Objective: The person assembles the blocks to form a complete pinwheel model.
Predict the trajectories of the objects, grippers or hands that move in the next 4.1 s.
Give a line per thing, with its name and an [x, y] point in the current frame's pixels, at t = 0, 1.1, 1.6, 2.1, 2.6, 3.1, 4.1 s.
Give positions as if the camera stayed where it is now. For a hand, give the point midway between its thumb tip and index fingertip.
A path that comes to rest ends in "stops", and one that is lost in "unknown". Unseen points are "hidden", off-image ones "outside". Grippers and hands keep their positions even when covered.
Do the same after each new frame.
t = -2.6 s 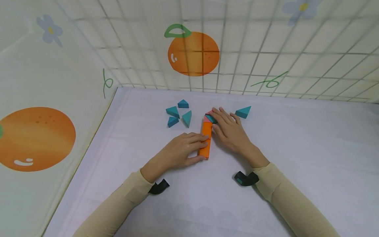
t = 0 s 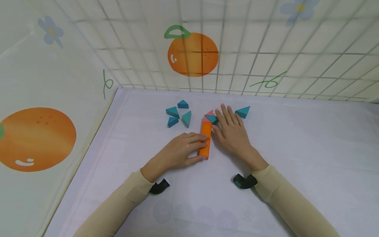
teal triangular block: [243, 112] [243, 110] [236, 111] [234, 111] [232, 111] [233, 110] [230, 108]
right hand: [213, 118] [228, 115] [224, 116] stops

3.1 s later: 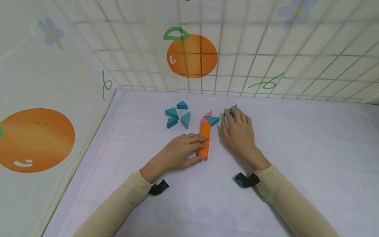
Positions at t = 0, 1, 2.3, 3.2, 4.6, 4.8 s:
teal triangular block: [232, 111] [229, 108] [214, 105] [208, 108] stops
right hand: [222, 116] [221, 115] [209, 112] [205, 115] [203, 117] unknown

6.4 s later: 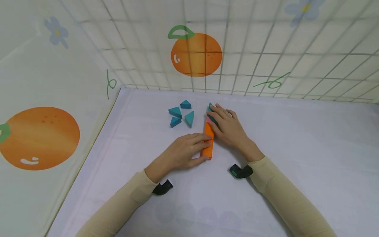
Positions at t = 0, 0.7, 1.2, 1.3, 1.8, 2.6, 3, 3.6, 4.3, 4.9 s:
small blue triangular block: [186, 105] [186, 105] [186, 105] [186, 105] [186, 105] [186, 104] [187, 104] [190, 109] [198, 113] [200, 113]
light teal triangular block: [189, 118] [189, 118] [191, 118] [191, 119] [186, 124] [179, 131] [179, 131] [179, 131] hidden hidden
left hand: [208, 152] [208, 148] [190, 129] [190, 129] [185, 130] [185, 113] [189, 108] [192, 111] [199, 116] [201, 117]
right hand: [207, 117] [207, 117] [207, 117] [207, 116] [204, 122] [206, 140] stops

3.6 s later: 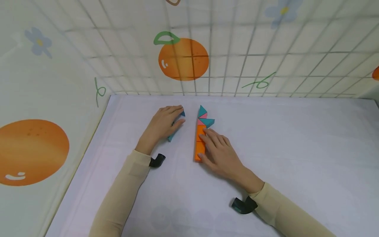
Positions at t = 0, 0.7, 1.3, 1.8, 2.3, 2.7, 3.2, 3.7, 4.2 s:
small blue triangular block: [181, 113] [189, 117] [191, 117] [193, 115] [194, 115] stops
left hand: [183, 115] [191, 120] [193, 120] stops

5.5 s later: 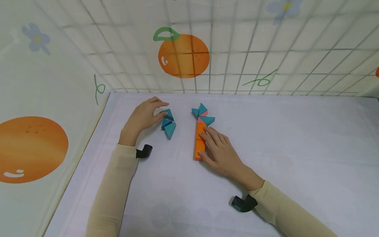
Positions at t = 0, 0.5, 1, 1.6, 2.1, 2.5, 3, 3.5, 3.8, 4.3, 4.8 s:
teal triangular block: [168, 114] [169, 116] [171, 116] [175, 117] [180, 119] [182, 119] [185, 119] [184, 118] [186, 118] [190, 117] [190, 116]
left hand: [167, 110] [168, 115] [171, 115] [175, 117] [179, 118] [182, 118] [185, 119] [181, 123] [185, 124] [189, 123] [187, 120]

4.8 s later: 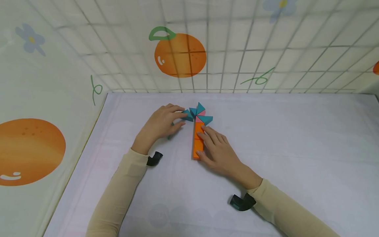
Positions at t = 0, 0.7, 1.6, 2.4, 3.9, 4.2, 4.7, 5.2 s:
light teal triangular block: hidden hidden hidden hidden [168, 130] [166, 135] [163, 138] [163, 138]
small blue triangular block: hidden hidden hidden hidden [164, 123] [166, 124] [166, 124] [176, 123]
left hand: [185, 120] [187, 121] [187, 121] [185, 118] [170, 129] [167, 132] [165, 126] [175, 126]

